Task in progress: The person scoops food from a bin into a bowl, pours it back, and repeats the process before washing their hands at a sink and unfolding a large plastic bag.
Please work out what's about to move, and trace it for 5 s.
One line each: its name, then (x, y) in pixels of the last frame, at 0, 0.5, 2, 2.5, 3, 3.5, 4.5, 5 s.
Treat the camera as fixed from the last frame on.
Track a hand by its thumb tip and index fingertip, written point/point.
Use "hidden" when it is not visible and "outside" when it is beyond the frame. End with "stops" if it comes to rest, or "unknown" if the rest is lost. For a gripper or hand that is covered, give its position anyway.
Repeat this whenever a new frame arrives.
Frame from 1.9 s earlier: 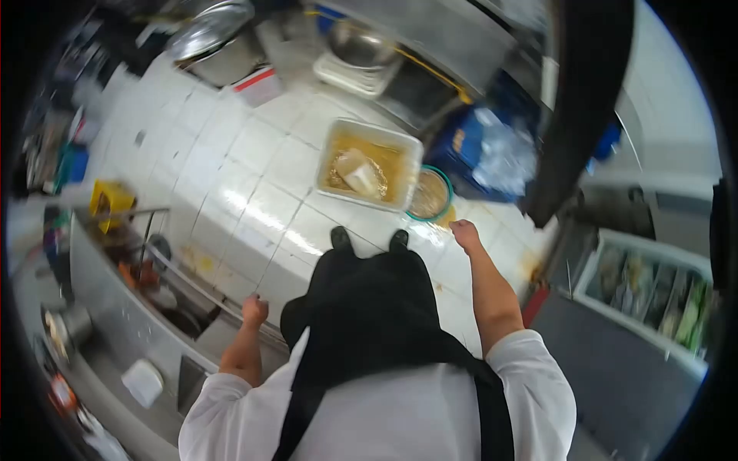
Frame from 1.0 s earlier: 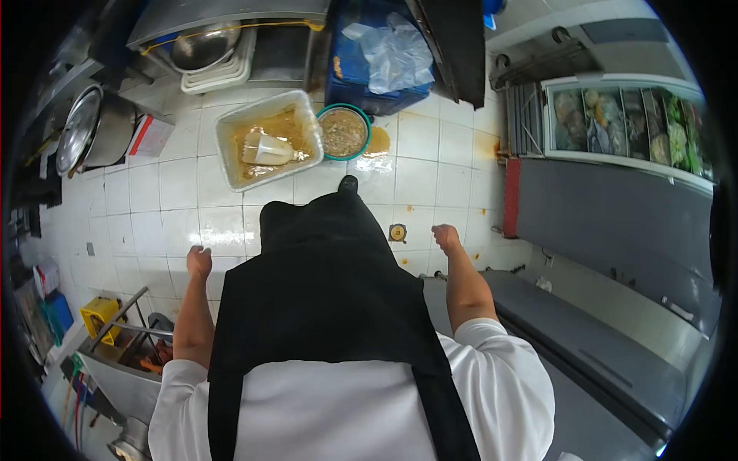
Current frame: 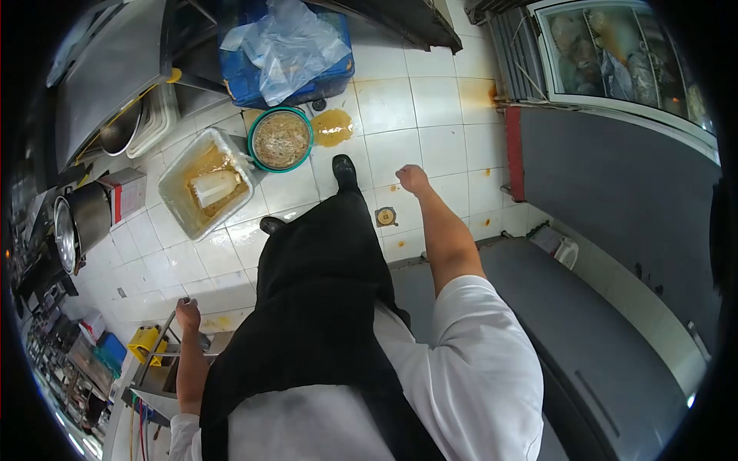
left hand: (193, 301)/(187, 299) (229, 234)/(224, 232) (273, 169)/(278, 173) (274, 170)/(278, 177) (273, 169)/(278, 175) (276, 169)/(280, 174) (266, 155)/(257, 156) (267, 160)/(256, 160)
right hand: (396, 173)/(400, 174) (369, 140)/(372, 143) (303, 122)/(314, 122) (303, 121)/(313, 124) (303, 122)/(313, 124) (300, 122)/(310, 126) (299, 121)/(310, 120) (297, 129)/(300, 124)

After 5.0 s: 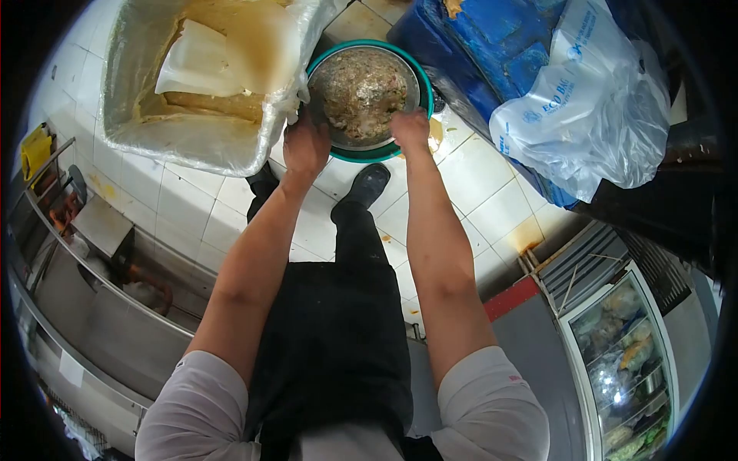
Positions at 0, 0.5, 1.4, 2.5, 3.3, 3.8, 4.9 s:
round metal mesh strainer: (363, 98) (360, 97) (366, 95) (395, 122) (399, 128) (389, 117) (383, 116)
left hand: (324, 125)/(307, 104) (314, 124)/(303, 104) (313, 133)/(311, 141) (249, 188)/(249, 191) (213, 246)/(213, 243) (191, 297)/(188, 293) (183, 312)/(181, 307)
right hand: (397, 116)/(405, 113) (397, 121)/(396, 123) (406, 128)/(409, 138) (424, 167)/(424, 153) (421, 177)/(421, 161) (413, 164)/(415, 149) (406, 171)/(405, 158)

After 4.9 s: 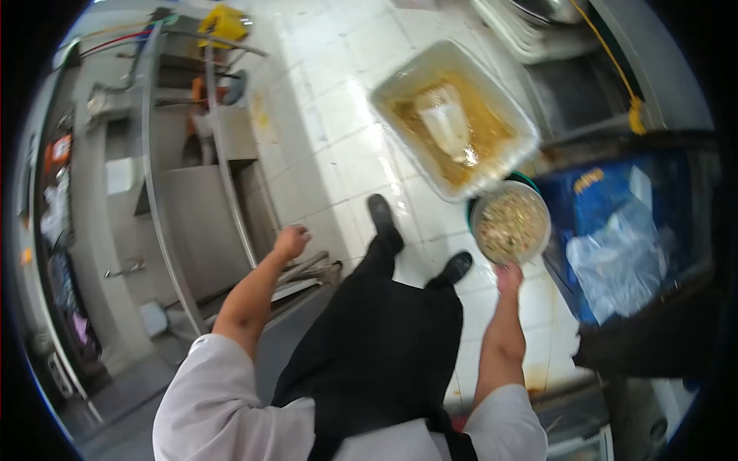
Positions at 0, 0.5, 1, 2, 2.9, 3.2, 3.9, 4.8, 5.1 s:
round metal mesh strainer: (511, 222) (508, 226) (508, 228) (506, 228) (518, 237) (522, 234) (516, 183) (474, 128) (456, 132)
left hand: (309, 236)/(305, 232) (335, 220)/(331, 214) (339, 213)/(335, 208) (369, 212)/(368, 207) (429, 140)/(429, 145) (454, 120)/(449, 125) (390, 145)/(389, 139) (228, 172)/(229, 170) (223, 121)/(226, 121)
right hand: (506, 261)/(507, 254) (501, 262)/(507, 257) (502, 263)/(506, 258) (503, 256)/(505, 253) (508, 278)/(513, 274) (512, 277)/(519, 270) (506, 244)/(517, 232) (452, 174)/(462, 170) (442, 165)/(451, 161)

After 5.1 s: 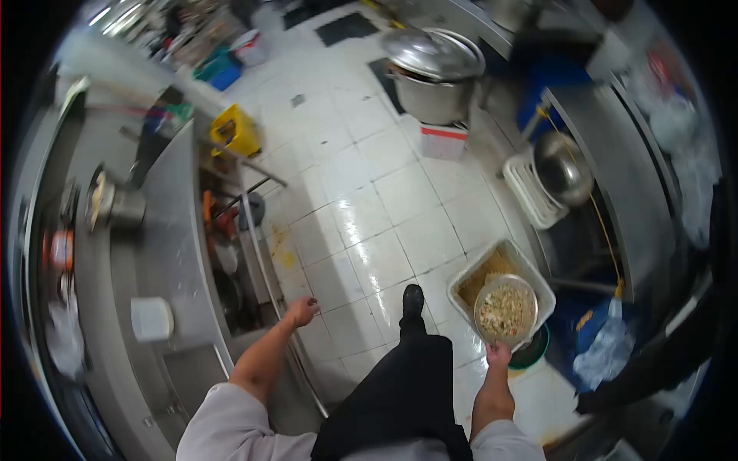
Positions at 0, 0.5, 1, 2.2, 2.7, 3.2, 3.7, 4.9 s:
round metal mesh strainer: (505, 312) (504, 305) (504, 308) (498, 310) (504, 312) (513, 322) (529, 328) (533, 329)
left hand: (317, 308)/(313, 303) (303, 268)/(303, 268) (279, 264)/(279, 265) (274, 223)/(273, 225) (298, 224)/(298, 226) (304, 236)/(303, 237) (338, 240)/(335, 236) (489, 295)/(485, 291)
right hand: (499, 338)/(502, 332) (488, 331)/(490, 328) (485, 331)/(487, 328) (474, 323)/(474, 318) (483, 332)/(487, 331) (493, 343)/(498, 341) (513, 354)/(516, 350) (531, 359)/(532, 355)

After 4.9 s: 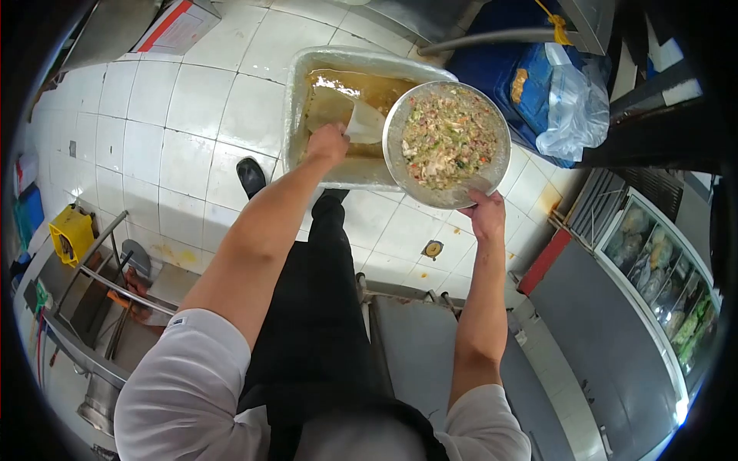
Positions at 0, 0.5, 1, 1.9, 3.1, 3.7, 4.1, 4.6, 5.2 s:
round metal mesh strainer: (446, 144) (451, 137) (454, 144) (385, 123) (395, 134) (454, 147) (500, 186) (458, 138) (466, 136)
white plastic jug scoop: (348, 119) (343, 107) (343, 106) (345, 88) (333, 99) (344, 111) (353, 110) (360, 111) (362, 111)
left hand: (347, 138)/(339, 135) (372, 129)/(358, 128) (369, 120)/(353, 121) (340, 132)/(322, 128) (332, 149)/(312, 144) (347, 159)/(332, 154) (357, 155)/(342, 155) (366, 150)/(353, 150) (371, 149)/(356, 150)
right hand: (471, 191)/(469, 180) (483, 181)/(480, 170) (491, 181)/(487, 169) (401, 136)/(402, 135) (433, 137)/(433, 137) (486, 184)/(488, 170) (493, 219)/(493, 210) (463, 167)/(460, 165) (474, 172)/(475, 171)

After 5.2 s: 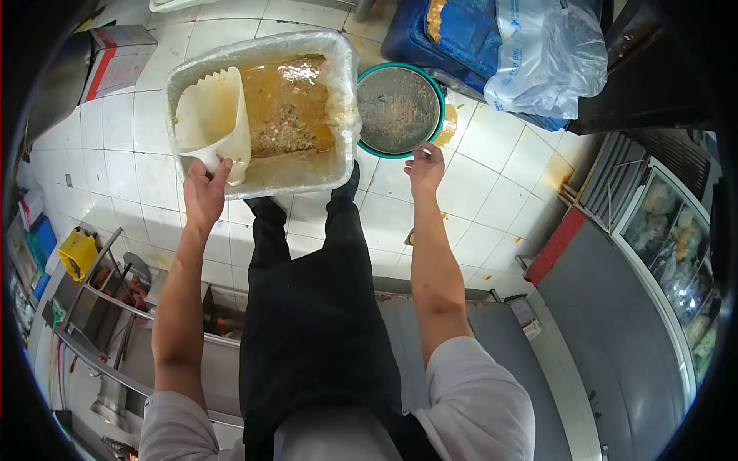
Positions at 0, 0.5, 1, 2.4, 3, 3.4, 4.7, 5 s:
white plastic jug scoop: (213, 122) (205, 126) (218, 118) (237, 91) (240, 102) (231, 123) (450, 149) (445, 147)
left hand: (228, 161)/(219, 165) (225, 162)/(218, 164) (242, 166)/(243, 153) (171, 149)/(168, 143) (170, 149)/(170, 143) (175, 148)/(174, 142) (179, 145)/(180, 144) (180, 145)/(178, 144)
right hand: (416, 150)/(419, 148) (304, 164)/(307, 153) (226, 122)/(252, 133) (232, 97)/(255, 87) (267, 110)/(275, 107) (270, 142)/(269, 134) (471, 177)/(469, 171) (469, 173)/(469, 170)

